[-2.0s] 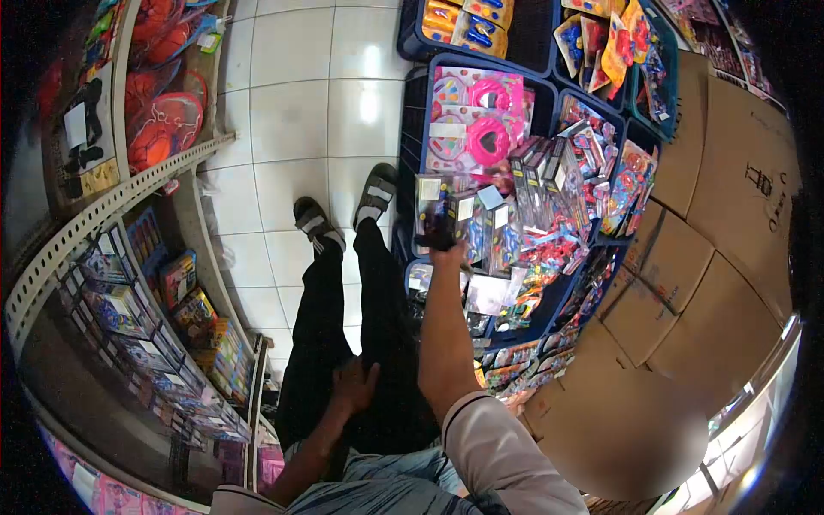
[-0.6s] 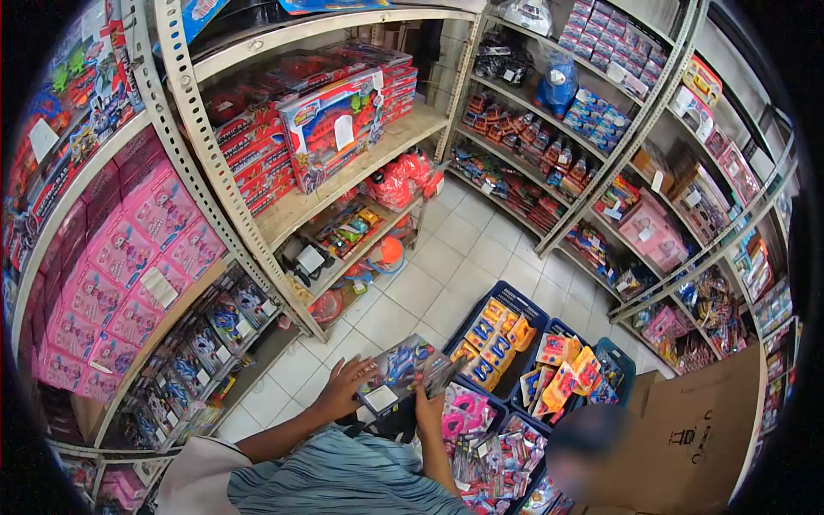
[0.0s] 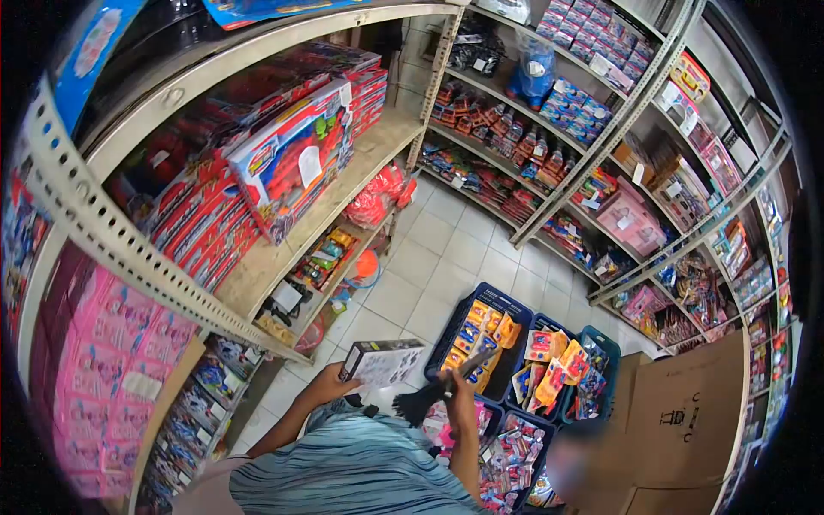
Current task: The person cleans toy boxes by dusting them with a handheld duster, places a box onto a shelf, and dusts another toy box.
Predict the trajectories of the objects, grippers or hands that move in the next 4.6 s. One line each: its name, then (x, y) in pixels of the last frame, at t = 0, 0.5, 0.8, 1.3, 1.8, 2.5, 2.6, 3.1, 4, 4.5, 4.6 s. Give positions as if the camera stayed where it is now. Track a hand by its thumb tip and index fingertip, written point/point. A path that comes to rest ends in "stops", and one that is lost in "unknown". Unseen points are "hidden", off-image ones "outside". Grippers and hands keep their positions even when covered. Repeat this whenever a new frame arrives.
toy box with white printed back: (384, 363) (405, 295) (413, 289) (406, 277) (407, 282) (410, 270) (406, 262) (400, 264) (407, 275) stops
black handheld duster: (436, 389) (443, 317) (452, 300) (426, 299) (445, 301) (431, 283) (440, 281) (432, 286) (446, 298) (439, 301) (448, 290)
left hand: (363, 382)/(360, 376) (382, 289)/(371, 296) (384, 278)/(378, 289) (376, 264)/(370, 274) (375, 266)/(368, 280) (377, 254)/(363, 268) (373, 249)/(366, 263) (372, 251)/(362, 266) (374, 256)/(375, 268) (371, 262)/(371, 273) (371, 261)/(368, 272)
right hand: (458, 371)/(439, 375) (476, 323)/(471, 326) (473, 321)/(465, 319) (462, 306)/(459, 314) (472, 316)/(468, 319) (466, 288)/(461, 296) (468, 289)/(465, 294) (464, 292)/(460, 300) (480, 308)/(474, 313) (472, 301)/(469, 309) (479, 296)/(472, 305)

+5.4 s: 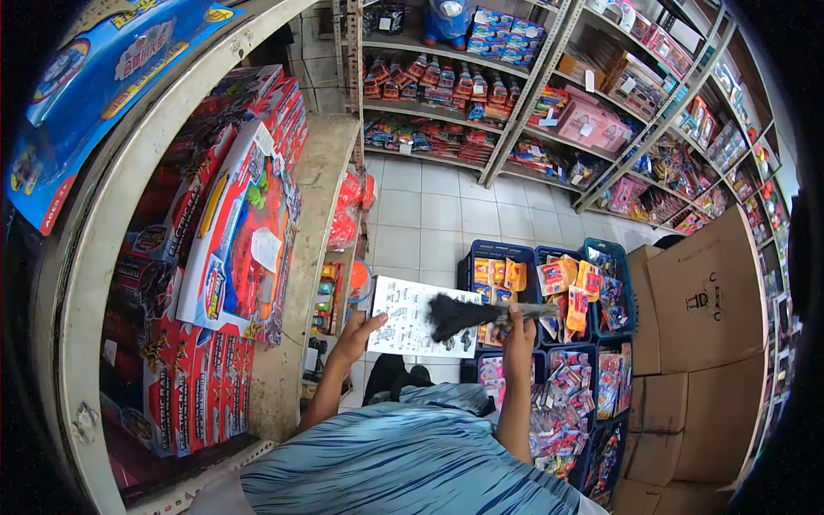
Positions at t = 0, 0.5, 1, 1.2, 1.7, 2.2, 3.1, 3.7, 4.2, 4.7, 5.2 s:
toy box with white printed back: (424, 318) (421, 311) (430, 314) (430, 316) (436, 322) (449, 332) (453, 342) (452, 340) (449, 336) stops
black handheld duster: (479, 314) (474, 298) (485, 325) (477, 336) (447, 322) (485, 345) (497, 356) (490, 366) (503, 349) (493, 349) (503, 344)
left hand: (385, 318)/(389, 327) (380, 313)/(371, 331) (390, 312)/(388, 329) (392, 313)/(393, 325) (388, 310)/(378, 336) (400, 315)/(391, 341) (404, 321)/(404, 345) (402, 320)/(395, 343) (398, 317)/(394, 340) stops
right hand: (516, 307)/(511, 313) (509, 295)/(502, 301) (524, 312)/(515, 317) (517, 315)/(509, 326) (488, 307)/(485, 322) (524, 341)/(520, 357) (535, 351)/(527, 363) (529, 352)/(521, 356) (542, 346)/(531, 353) (532, 340)/(523, 344) (536, 339)/(529, 345)

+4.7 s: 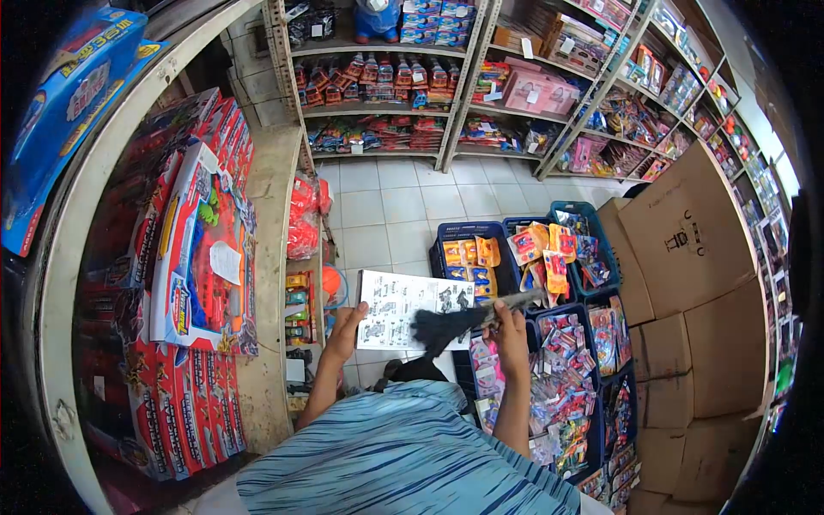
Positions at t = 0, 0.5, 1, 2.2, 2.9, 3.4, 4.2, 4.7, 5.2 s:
toy box with white printed back: (416, 312) (413, 310) (413, 309) (421, 316) (424, 322) (422, 321) (418, 318) (427, 323) (433, 328)
black handheld duster: (465, 319) (475, 313) (476, 305) (489, 328) (496, 334) (469, 334) (444, 323) (455, 315) (465, 314)
left hand: (361, 302)/(358, 328) (361, 300)/(359, 329) (360, 300)/(359, 326) (367, 305)/(368, 332) (371, 310)/(378, 333) (372, 310)/(373, 336) (366, 307)/(365, 332) (379, 311)/(380, 335) (384, 314)/(386, 339)
right hand: (503, 302)/(495, 309) (507, 300)/(502, 309) (514, 298)/(507, 307) (522, 310)/(517, 317) (533, 322)/(524, 326) (505, 317)/(500, 326) (473, 309)/(468, 317) (488, 300)/(484, 310) (502, 302)/(496, 310)

